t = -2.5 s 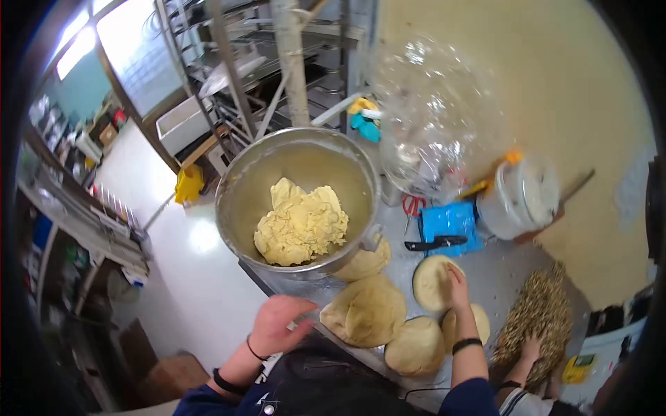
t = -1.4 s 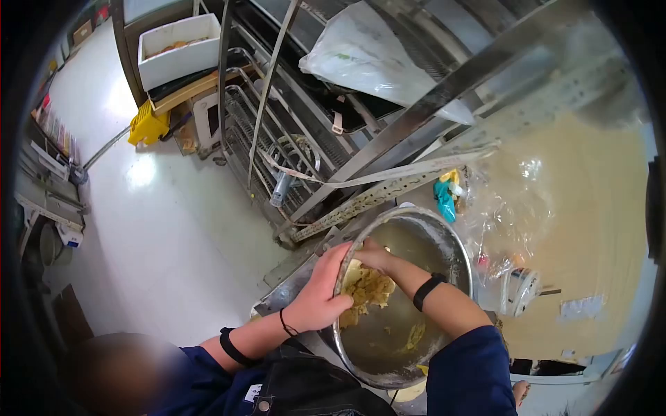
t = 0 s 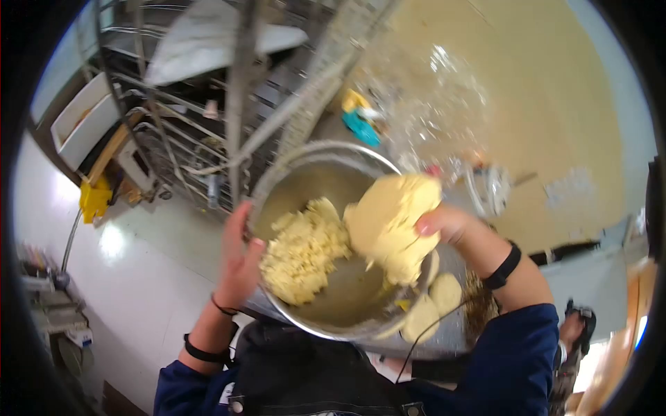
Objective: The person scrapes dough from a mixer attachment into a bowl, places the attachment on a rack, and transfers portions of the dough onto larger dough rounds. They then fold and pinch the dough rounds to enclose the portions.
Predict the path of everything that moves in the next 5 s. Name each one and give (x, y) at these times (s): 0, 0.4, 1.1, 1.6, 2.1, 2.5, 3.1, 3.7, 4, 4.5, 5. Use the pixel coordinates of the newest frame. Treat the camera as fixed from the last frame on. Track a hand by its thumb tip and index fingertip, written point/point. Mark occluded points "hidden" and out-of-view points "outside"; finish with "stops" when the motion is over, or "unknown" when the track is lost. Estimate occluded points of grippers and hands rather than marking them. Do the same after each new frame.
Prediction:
large steel mixing bowl: (338, 241) (342, 242) (312, 235) (318, 238) (338, 244) (332, 243) (315, 238) (328, 245) (333, 246) (332, 244) (287, 234)
yellow dough portion: (393, 225) (501, 239) (425, 259) (427, 262) stops
yellow dough portion: hidden hidden hidden hidden hidden hidden (324, 244) (310, 249) (435, 215) (510, 263) (451, 284)
left hand: (257, 240)/(247, 205) (250, 239)/(246, 203) (242, 236)/(233, 214) (236, 235)/(227, 216) (262, 251)/(248, 207) (268, 254)/(248, 211) (262, 250)/(248, 202) (266, 264)/(248, 217) (263, 264)/(248, 217) (251, 259)/(243, 217) (230, 248)/(218, 215)
right hand: (411, 231)/(384, 208) (512, 244)/(500, 227) (426, 267)/(435, 248) (435, 260)/(442, 248) (473, 234)/(463, 203) (328, 219)/(338, 193) (296, 234)/(291, 228) (308, 255)/(293, 244) (455, 227)/(432, 185) (512, 271)/(515, 255) (449, 296)/(462, 280)

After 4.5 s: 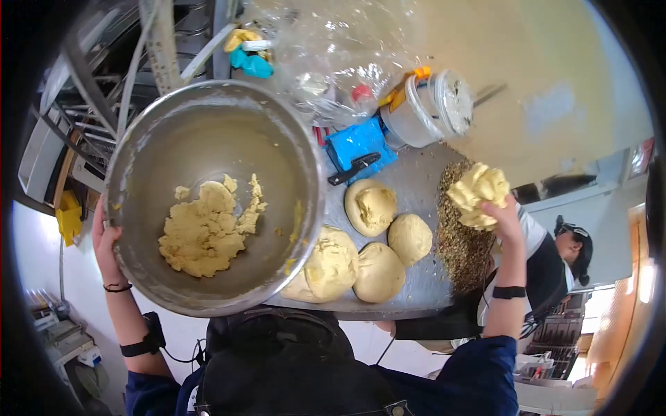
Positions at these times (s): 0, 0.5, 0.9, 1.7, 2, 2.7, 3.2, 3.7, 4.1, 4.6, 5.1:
large steel mixing bowl: (215, 198) (185, 198) (187, 192) (148, 206) (120, 217) (119, 208) (148, 202) (191, 197) (217, 199) (211, 193) (209, 194)
yellow dough portion: (478, 193) (411, 228) (417, 232) stops
yellow dough portion: hidden hidden hidden hidden hidden hidden (193, 175) (468, 189) (386, 267) stops
left hand: (115, 230)/(111, 191) (103, 224)/(101, 196) (103, 226)/(102, 197) (129, 233)/(111, 192) (125, 231)/(105, 191) (126, 230)/(103, 188) (131, 227)/(112, 189) (123, 230)/(113, 189) (116, 226)/(112, 188) stops
right hand: (482, 204)/(485, 182) (412, 242)/(427, 221) (431, 244)/(434, 228) (197, 191)/(201, 173) (208, 181)/(218, 185) (185, 222)/(187, 230) (161, 179)/(176, 176) (486, 207)/(457, 159) (375, 274)/(395, 260) (387, 276)/(392, 262) (382, 282)/(389, 273)

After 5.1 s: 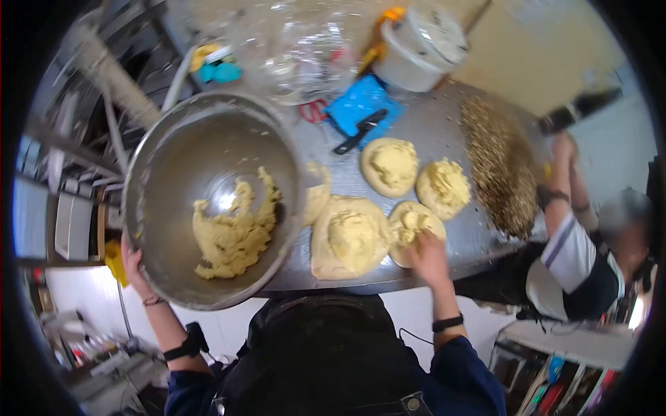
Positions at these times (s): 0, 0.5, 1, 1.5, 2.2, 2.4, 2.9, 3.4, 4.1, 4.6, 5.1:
large steel mixing bowl: (214, 201) (191, 210) (135, 221) (139, 210) (173, 212) (197, 207) (212, 198) (250, 203) (228, 192) (205, 181) (194, 182)
yellow dough portion: hidden hidden hidden (279, 241) (444, 108) (496, 163) (412, 226) (403, 224) (397, 224) (408, 224) (427, 231)
left hand: (136, 253)/(129, 226) (145, 255)/(131, 225) (145, 255)/(126, 221) (141, 254)/(130, 218) (141, 254)/(119, 217) (139, 255)/(120, 217) (130, 250)/(125, 229) (185, 307)/(155, 284) (221, 285)/(189, 286) (180, 268)/(159, 262) (173, 269)/(150, 257)
right hand: (414, 245)/(420, 233) (170, 292)/(196, 185) (210, 254)/(196, 222) (198, 261)/(197, 243) (255, 191)/(265, 80) (442, 198)/(457, 136) (414, 240)/(422, 216) (427, 242)/(431, 219) (409, 225)/(412, 212) (409, 223)/(412, 209) (322, 206)/(323, 202)

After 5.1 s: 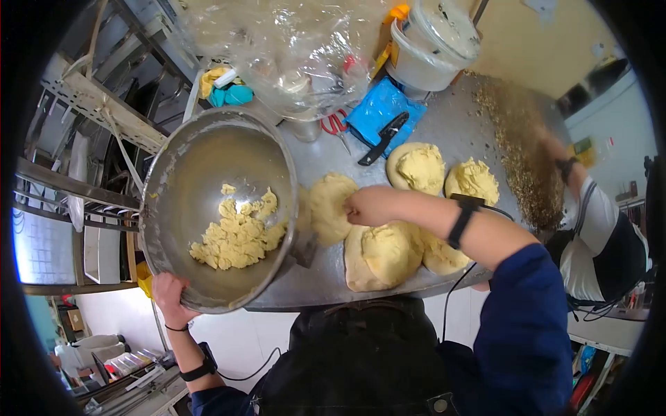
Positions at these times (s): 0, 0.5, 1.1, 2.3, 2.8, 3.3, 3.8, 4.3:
large steel mixing bowl: (221, 210) (227, 211) (224, 214) (218, 214) (224, 212) (228, 211) (214, 208) (173, 202)
left hand: (208, 296)/(184, 287) (208, 302)/(186, 288) (206, 303)/(188, 290) (207, 305)/(192, 299) (213, 310)/(193, 295) (211, 305)/(191, 293) (214, 303)/(194, 287) (172, 284)/(163, 268)
right hand: (352, 223)/(353, 218) (325, 226)/(320, 205) (335, 206)/(320, 172) (313, 234)/(311, 212) (318, 214)/(315, 201) (322, 202)/(314, 177) (324, 207)/(326, 186) (73, 303)/(90, 238)

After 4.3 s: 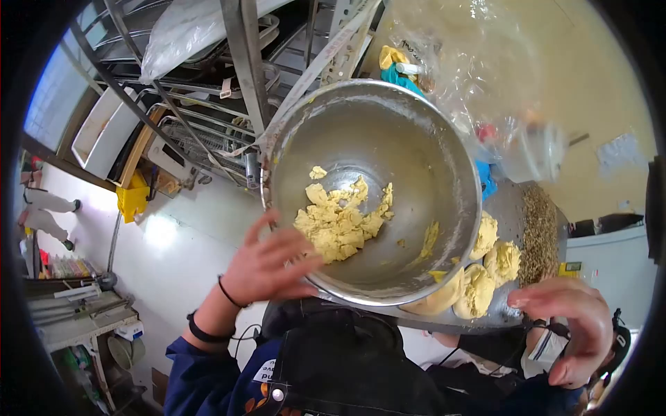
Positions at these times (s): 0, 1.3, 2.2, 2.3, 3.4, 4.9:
large steel mixing bowl: (371, 192) (318, 199) (356, 211) (360, 215) (341, 226) (274, 233)
yellow dough portion: hidden hidden (385, 232) (400, 228) (429, 216) hidden
left hand: (315, 287)/(313, 265) (301, 287)/(291, 269) (302, 300)/(292, 275) (302, 301)/(290, 275) (278, 306)/(256, 307) (257, 306)/(254, 285)
right hand: (540, 378)/(531, 304) (320, 261)/(318, 249) (396, 244)/(379, 208) (419, 244)/(395, 199) (406, 230)/(419, 207) (357, 251)/(354, 226)

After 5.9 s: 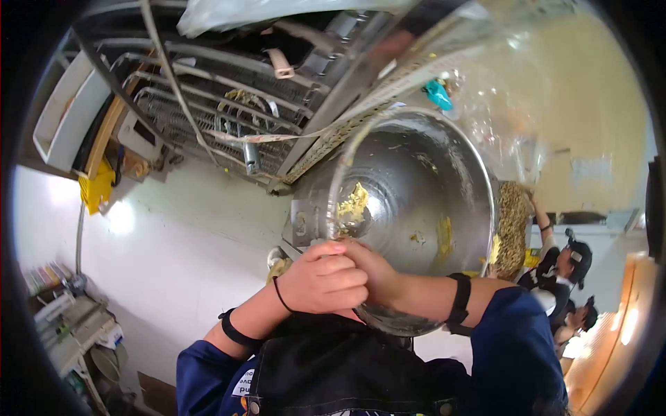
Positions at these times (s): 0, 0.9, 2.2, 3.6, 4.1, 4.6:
large steel mixing bowl: (406, 220) (419, 229) (419, 219) (414, 228) (412, 200) (419, 202)
yellow dough portion: hidden (506, 256) (453, 263) hidden hidden hidden
left hand: (360, 308)/(355, 293) (364, 290)/(347, 294) (379, 294)/(373, 304) (352, 245)/(339, 175) (353, 251)/(343, 177) (352, 246)/(339, 177)
right hand: (338, 240)/(325, 245) (519, 250)/(508, 245) (444, 269)/(457, 254) (355, 200)/(357, 181) (346, 242)/(339, 227) (338, 265)/(337, 261)

